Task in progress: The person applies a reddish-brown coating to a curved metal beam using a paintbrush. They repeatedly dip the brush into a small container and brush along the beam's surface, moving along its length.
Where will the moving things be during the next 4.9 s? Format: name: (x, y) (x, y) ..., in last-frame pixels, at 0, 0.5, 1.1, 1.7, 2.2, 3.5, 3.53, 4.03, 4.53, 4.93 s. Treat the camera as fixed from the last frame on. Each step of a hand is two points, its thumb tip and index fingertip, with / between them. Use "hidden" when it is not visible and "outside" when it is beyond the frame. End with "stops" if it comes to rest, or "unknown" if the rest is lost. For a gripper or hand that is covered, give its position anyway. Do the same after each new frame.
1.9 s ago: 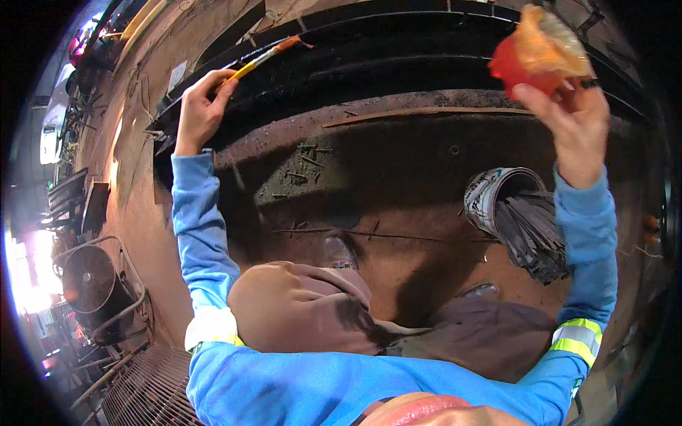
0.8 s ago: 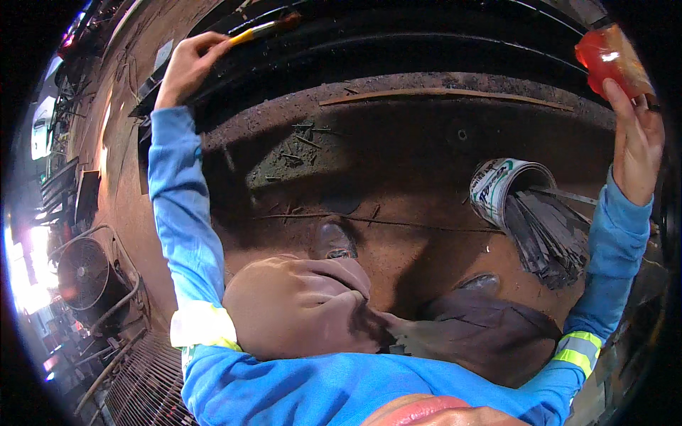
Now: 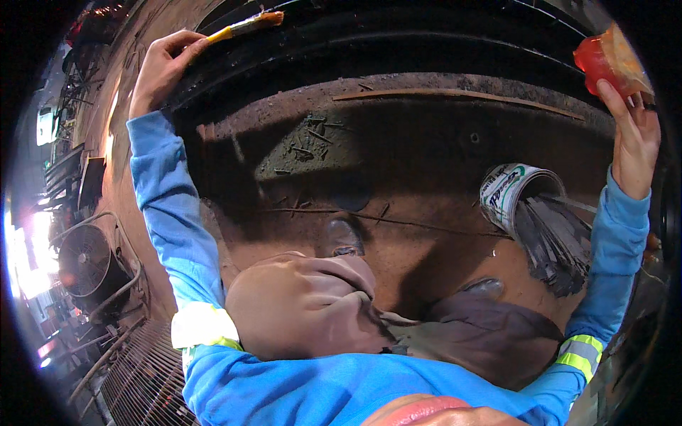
yellow-handled paintbrush: (234, 29) (272, 20) (259, 11) (260, 24) (302, 11) outside outside (232, 28) outside outside
small red-orange plastic container: (611, 65) (603, 64) (590, 58) (585, 67) (599, 75) (589, 73) (586, 73) (582, 73) (602, 86) (632, 129)
left hand: (206, 41)/(209, 37) (245, 28)/(246, 27) (227, 22)/(227, 19) (238, 30)/(236, 28) (273, 18)/(271, 12) outside/(278, 1) (270, 1)/(268, 5) (208, 43)/(211, 52) outside outside
right hand: (603, 88)/(613, 61) (590, 86)/(602, 61) (577, 84)/(594, 55) (569, 91)/(592, 62) (586, 100)/(602, 72) (575, 95)/(596, 64) (575, 96)/(597, 64) (568, 96)/(590, 64) (587, 111)/(607, 77) (619, 145)/(635, 118)

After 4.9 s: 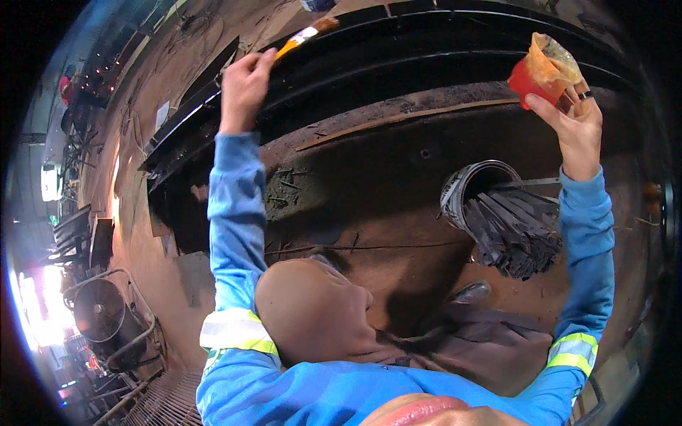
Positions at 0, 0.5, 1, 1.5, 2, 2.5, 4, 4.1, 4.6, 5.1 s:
yellow-handled paintbrush: (293, 43) (318, 31) (275, 55) (306, 40) (340, 28) (390, 21) outside (422, 24) (420, 15) (431, 6)
small red-orange plastic container: (543, 72) (568, 93) (569, 94) (559, 86) (570, 89) (565, 88) (594, 82) (597, 82) (623, 90) (631, 108)
left hand: (270, 50)/(267, 62) (298, 45)/(293, 42) (265, 77)/(259, 68) (291, 65)/(285, 52) (327, 50)/(314, 43) (371, 35)/(359, 24) outside (406, 17)/(394, 12) (406, 14)/(395, 8) (424, 11)/(412, 5)
right hand: (530, 98)/(547, 60) (555, 114)/(570, 85) (556, 111)/(570, 84) (549, 105)/(563, 80) (557, 106)/(571, 82) (553, 106)/(567, 82) (585, 99)/(592, 74) (587, 100)/(594, 77) (615, 106)/(623, 79) (623, 122)/(630, 97)

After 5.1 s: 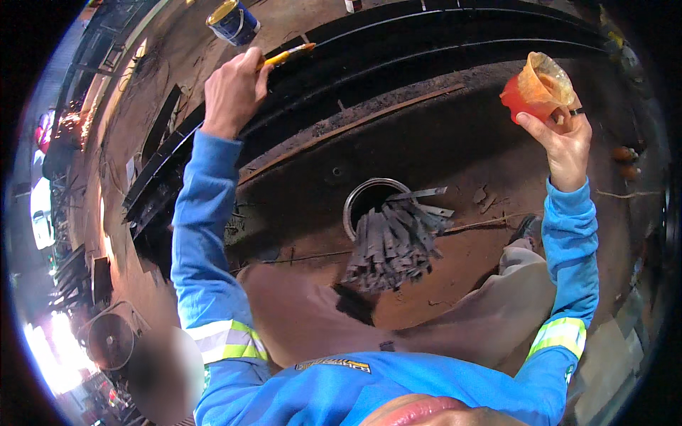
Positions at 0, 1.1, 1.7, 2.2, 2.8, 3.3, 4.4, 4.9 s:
yellow-handled paintbrush: (279, 58) (338, 17) (528, 20) (492, 9) (504, 23) (509, 20) hidden hidden
small red-orange plastic container: (537, 89) (517, 58) (513, 45) (510, 31) (514, 45) (526, 51) (530, 28) (527, 35)
left hand: (273, 67)/(261, 65) (335, 26)/(319, 17) (519, 19)/(524, 9) (481, 4)/(470, 4) (497, 23)/(487, 34) (503, 26)/(495, 15) unknown
right hand: (521, 112)/(539, 74) (522, 79)/(519, 48) (519, 65)/(515, 35) (514, 49)/(513, 23) (516, 63)/(518, 38) (532, 73)/(526, 45) (537, 45)/(526, 22) (531, 52)/(524, 29)

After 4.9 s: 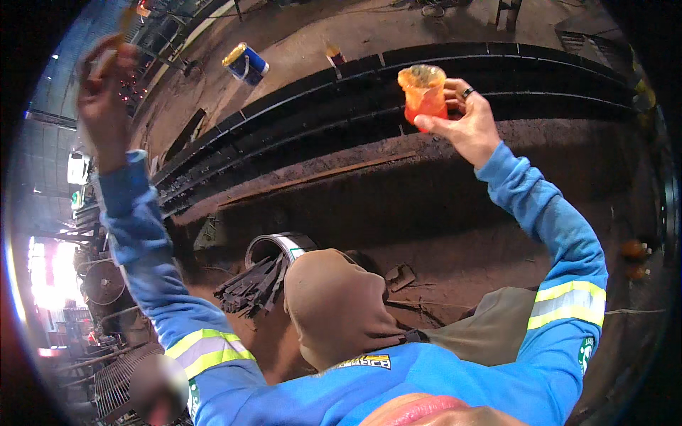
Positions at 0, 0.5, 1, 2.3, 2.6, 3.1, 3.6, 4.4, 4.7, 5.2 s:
yellow-handled paintbrush: (121, 32) (320, 106) (320, 95) (300, 104) (290, 109) (299, 97) (299, 91) (277, 112) (294, 102) (282, 99)
small red-orange plastic container: (424, 96) (508, 104) (505, 123) (485, 135) (485, 133) (487, 133) (483, 135) (485, 133) (480, 130) (477, 133)
left hand: (129, 62)/(126, 43) (308, 115)/(305, 108) (305, 104)/(302, 97) (289, 111)/(284, 104) (277, 116)/(273, 109) (280, 105)/(278, 99) (282, 98)/(279, 93) (269, 115)/(264, 111) (276, 108)/(273, 102) (265, 109)/(263, 105)
right hand: (418, 121)/(431, 87) (494, 128)/(509, 94) (491, 153)/(509, 116) (473, 162)/(488, 125) (472, 161)/(488, 124) (474, 163)/(489, 124) (471, 164)/(485, 125) (471, 164)/(487, 125) (467, 161)/(481, 120) (465, 163)/(478, 122)

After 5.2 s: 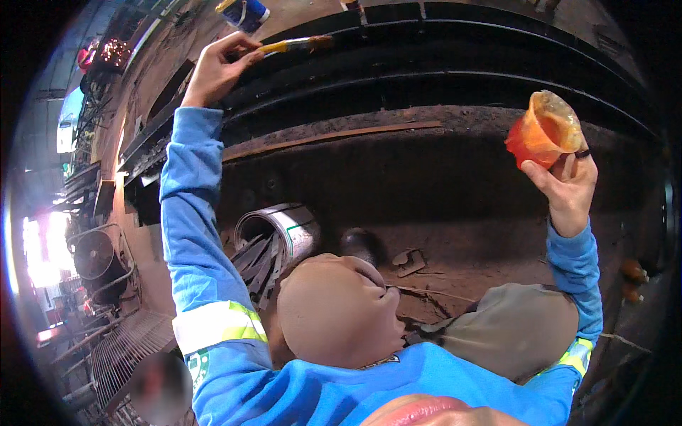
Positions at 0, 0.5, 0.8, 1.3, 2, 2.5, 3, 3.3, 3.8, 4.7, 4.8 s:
yellow-handled paintbrush: (281, 46) (272, 57) (310, 36) (339, 26) (253, 69) (210, 46) (398, 109) (416, 121) (379, 103) (324, 74) (307, 67)
small red-orange plastic container: (543, 131) (534, 132) (537, 131) (535, 136) (533, 127) (470, 104) (451, 129) (449, 132) (453, 124) (480, 107) (481, 106)
left hand: (258, 58)/(255, 53) (256, 63)/(256, 55) (282, 44)/(282, 38) (315, 34)/(313, 26) (235, 75)/(234, 70) (164, 83)/(162, 64) (351, 111)/(356, 94) (392, 121)/(387, 110) (346, 105)/(335, 103) (276, 82)/(279, 93) (259, 81)/(267, 92)
right hand: (524, 165)/(545, 118) (517, 165)/(539, 119) (518, 166)/(538, 119) (516, 174)/(539, 123) (514, 161)/(534, 113) (462, 149)/(475, 91) (450, 168)/(462, 117) (451, 168)/(460, 118) (451, 153)/(467, 108) (463, 144)/(484, 98) (467, 142)/(488, 95)

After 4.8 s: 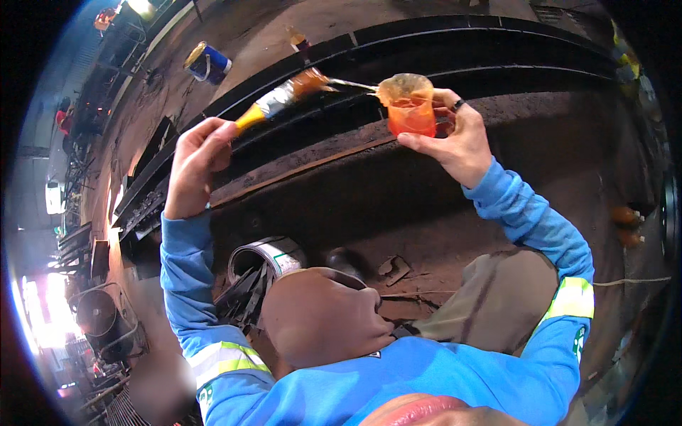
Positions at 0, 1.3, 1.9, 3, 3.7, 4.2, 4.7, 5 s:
yellow-handled paintbrush: (262, 109) (191, 137) (212, 121) (181, 154) (176, 150) (166, 164) (165, 155) (182, 149)
small red-orange plastic container: (408, 106) (552, 116) (502, 107) (501, 97) (487, 95) stops
left hand: (227, 125)/(235, 133) (180, 151)/(178, 146) (197, 133)/(196, 128) (171, 164)/(169, 160) (166, 160)/(164, 155) (157, 174)/(154, 170) (152, 167)/(149, 162) (166, 161)/(164, 154)
right hand: (401, 139)/(414, 96) (553, 161)/(563, 110) (493, 143)/(505, 90) (493, 126)/(501, 86) (483, 123)/(490, 82) stops

